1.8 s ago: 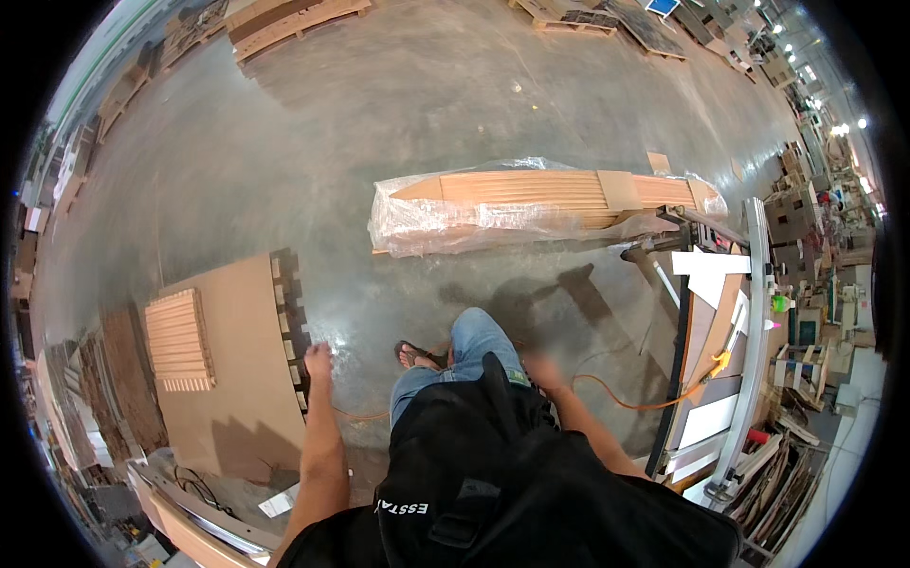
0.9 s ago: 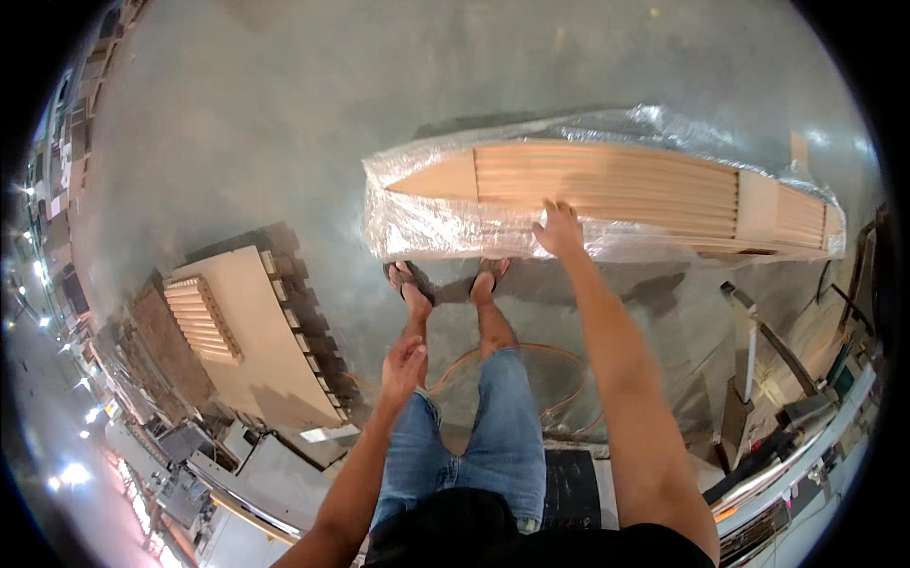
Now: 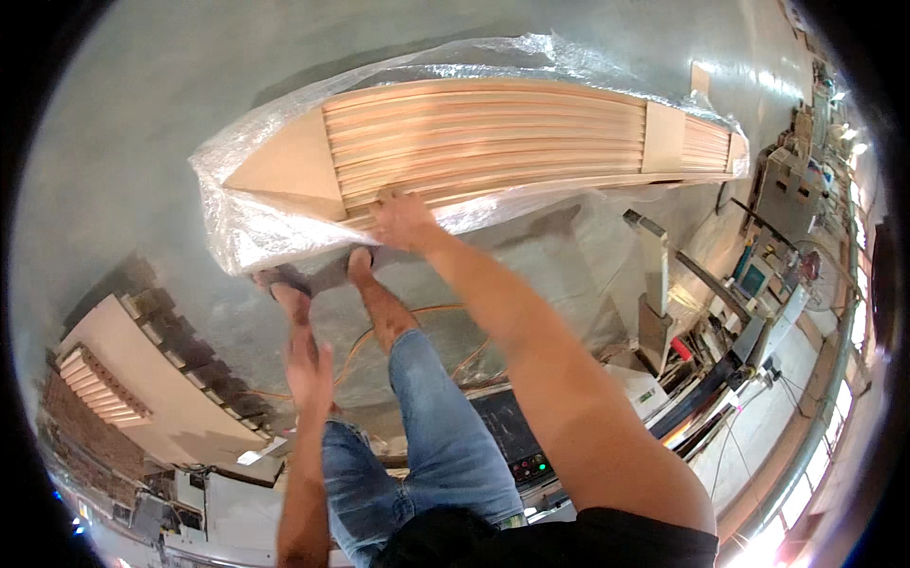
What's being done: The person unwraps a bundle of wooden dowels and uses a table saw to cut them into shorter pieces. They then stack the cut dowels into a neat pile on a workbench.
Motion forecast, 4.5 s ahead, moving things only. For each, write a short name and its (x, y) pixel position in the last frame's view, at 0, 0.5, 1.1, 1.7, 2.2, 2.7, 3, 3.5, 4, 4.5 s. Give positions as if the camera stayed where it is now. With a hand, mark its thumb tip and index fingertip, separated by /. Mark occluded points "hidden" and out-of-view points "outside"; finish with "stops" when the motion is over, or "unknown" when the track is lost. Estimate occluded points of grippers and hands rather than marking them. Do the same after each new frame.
long wooden dowel: (512, 192) (497, 187) (476, 101) (416, 292) (443, 488) (372, 540) outside (616, 541) (583, 553) (622, 501)
left hand: (325, 348)/(307, 328) (310, 252)/(300, 233) (318, 266)/(309, 261) (241, 330)/(266, 320) (140, 520)/(146, 502) (103, 483)/(99, 467) outside/(269, 561) (407, 535)/(392, 531) (494, 550)/(496, 557) (625, 509)/(641, 506)
right hand: (382, 232)/(380, 210) (379, 229)/(391, 208) (444, 127)/(453, 110) (336, 320)/(342, 308) (476, 393)/(484, 379) (285, 510)/(291, 504) outside outside (591, 561)/(600, 566) (566, 535)/(566, 538)

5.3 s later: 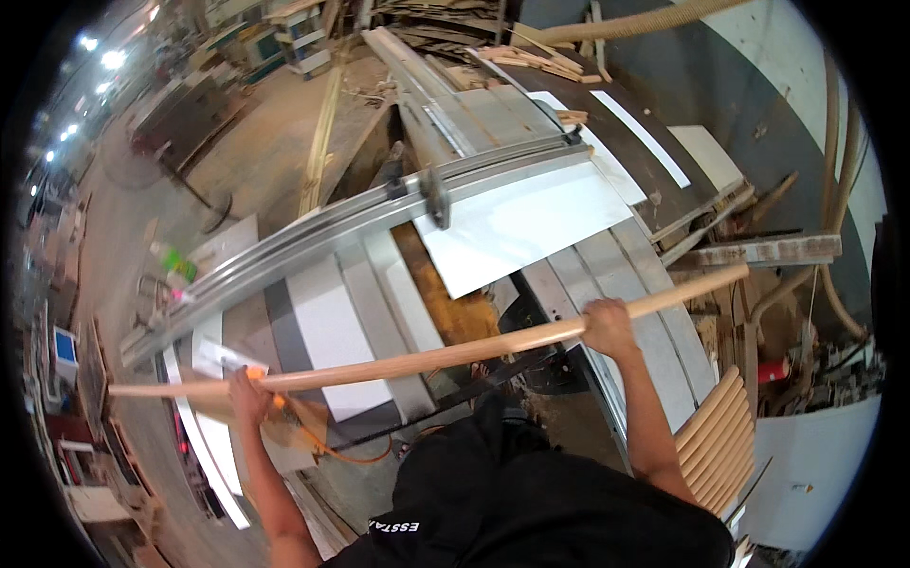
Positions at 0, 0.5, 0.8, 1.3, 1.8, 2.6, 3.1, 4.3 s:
long wooden dowel: (405, 365) (450, 278) (442, 268) (431, 255) (448, 246) (439, 217) (444, 217) (447, 207)
metal flip stop: (435, 199) (435, 199) (407, 186) (392, 161) stops
sliding saw table with crosscut fence: (419, 248) (419, 248) (419, 248) (419, 248) (419, 248) (419, 248) (437, 221) (439, 214)
left hand: (268, 390)/(244, 366) (465, 219)/(414, 211) (424, 130)/(401, 133) (484, 183)/(479, 163) (482, 241)/(461, 189) (465, 215)/(452, 184) (468, 214)/(453, 183) (467, 208)/(450, 180)
right hand: (586, 327)/(590, 321) (490, 275)/(495, 264) (479, 265)/(483, 255) (458, 251)/(461, 244) (575, 189)/(592, 197) (548, 180)/(556, 184) (551, 176)/(568, 179) (545, 174)/(560, 176)

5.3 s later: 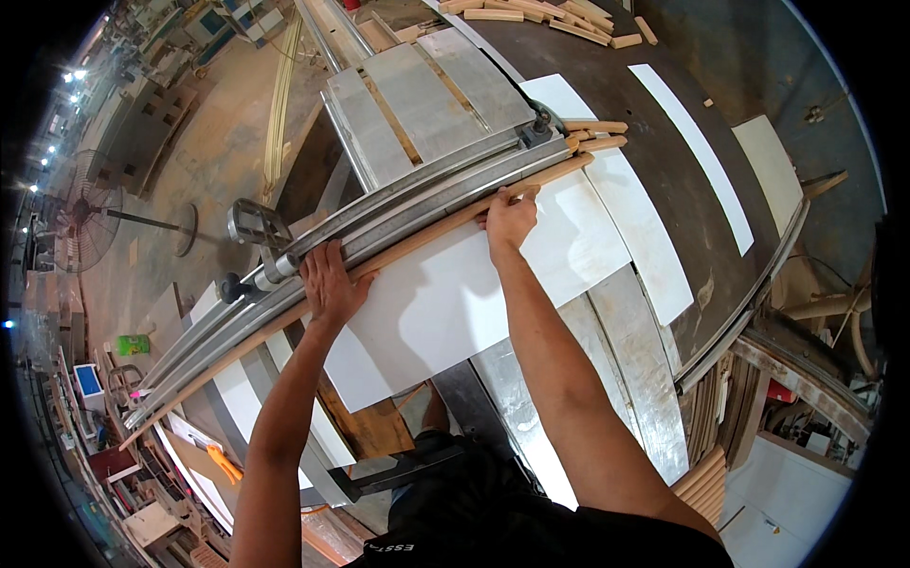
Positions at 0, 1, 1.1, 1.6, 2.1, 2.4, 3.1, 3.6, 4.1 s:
long wooden dowel: (338, 281) (339, 282) (337, 283) (330, 289) (325, 300) (304, 362) (247, 437) (124, 494) hidden
sliding saw table with crosscut fence: (344, 267) (345, 268) (344, 266) (342, 268) (330, 284) (320, 323) stops
left hand: (371, 274)/(336, 240) (369, 273)/(337, 239) (371, 272)/(340, 238) (370, 271)/(338, 241) (375, 280)/(335, 245) (389, 352)/(345, 325) (252, 412)/(259, 412) (102, 517)/(123, 523) unknown
right hand: (502, 190)/(530, 186) (502, 189)/(531, 184) (503, 188)/(529, 184) (505, 187)/(536, 180) (513, 194)/(532, 185) (551, 257)/(585, 245) (517, 399)/(524, 376) (529, 253)/(570, 200) unknown

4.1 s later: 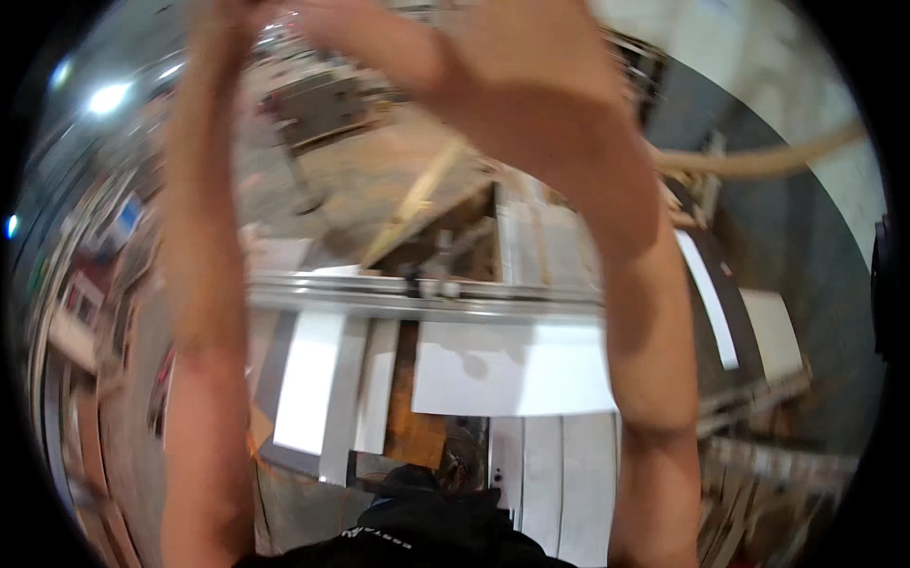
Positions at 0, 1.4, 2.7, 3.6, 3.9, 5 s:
long wooden dowel: hidden (603, 389) (645, 338) (633, 329) (627, 328) (644, 327)
metal flip stop: (444, 256) (444, 256) (439, 288) (444, 311) stops
left hand: outside (359, 391)/(347, 383) (447, 325)/(439, 316) (541, 341)/(541, 306) (530, 335)/(539, 308) (551, 340)/(546, 307)
right hand: (356, 31)/outside (656, 375)/(658, 378) (581, 339)/(614, 338) (577, 345)/(604, 335) (568, 344)/(595, 335) (597, 341)/(596, 349)

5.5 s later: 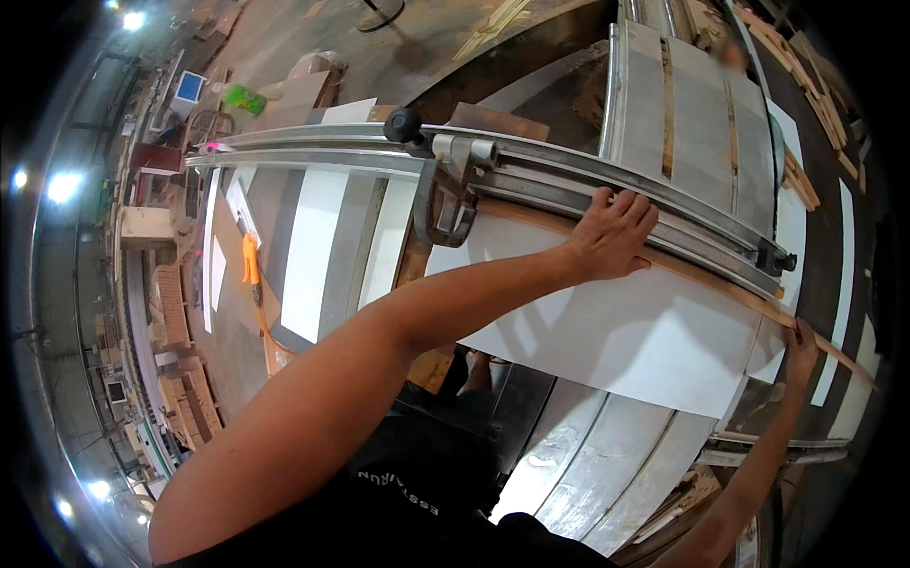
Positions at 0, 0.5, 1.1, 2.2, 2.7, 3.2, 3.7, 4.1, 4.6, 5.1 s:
long wooden dowel: (761, 305) (755, 295) (756, 297) (759, 294) (761, 295) (760, 295) (759, 294) (760, 296) (762, 295) (825, 339)
sliding saw table with crosscut fence: (476, 213) (476, 213) (504, 209) (514, 212) (517, 213) (520, 214) (523, 215) (526, 217) (531, 217) (535, 218)
left hand: (643, 267)/(649, 211) (678, 279)/(689, 223) (700, 284)/(712, 235) (698, 280)/(712, 229) stops

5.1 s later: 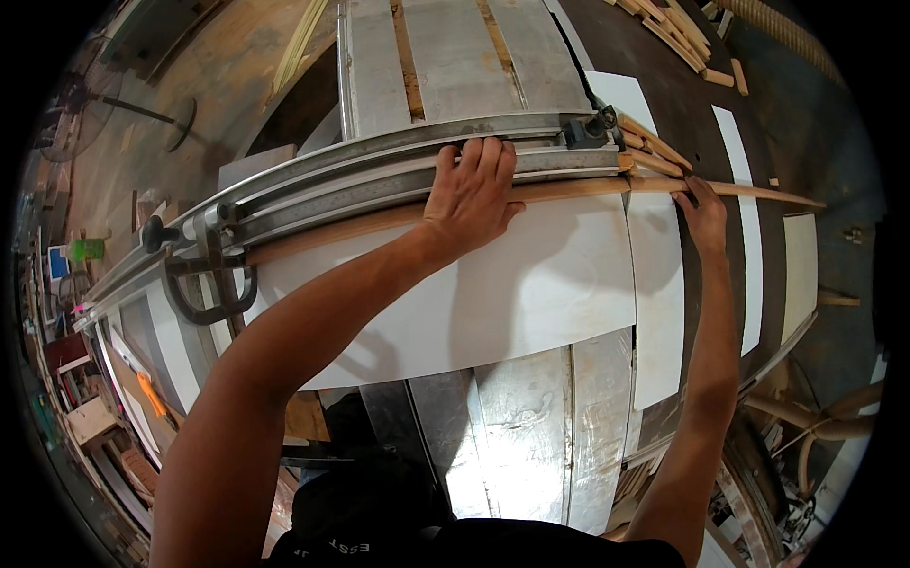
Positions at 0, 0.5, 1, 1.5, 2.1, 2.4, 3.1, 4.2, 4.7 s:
long wooden dowel: (725, 189) (732, 194) (740, 203) (734, 230) (637, 237) (607, 223) (579, 201) (586, 195) (583, 193)
short cut wooden dowel: (448, 210) (447, 208) (443, 208) (432, 206) (463, 340) (484, 347) stops
left hand: (520, 207)/(506, 146) (518, 204)/(504, 144) (521, 204)/(506, 146) (495, 231)/(512, 190) (473, 365)/(484, 346) (393, 333)/(390, 299) (412, 237)/(400, 180) (542, 215)/(528, 155) (537, 211)/(525, 151)
right hand: (678, 193)/(690, 176) (683, 206)/(695, 185) (685, 244)/(697, 216) (667, 292)/(676, 258) (483, 296)/(512, 255) (398, 283)/(412, 253) (684, 202)/(692, 188) (658, 203)/(669, 184) (697, 197)/(705, 181)

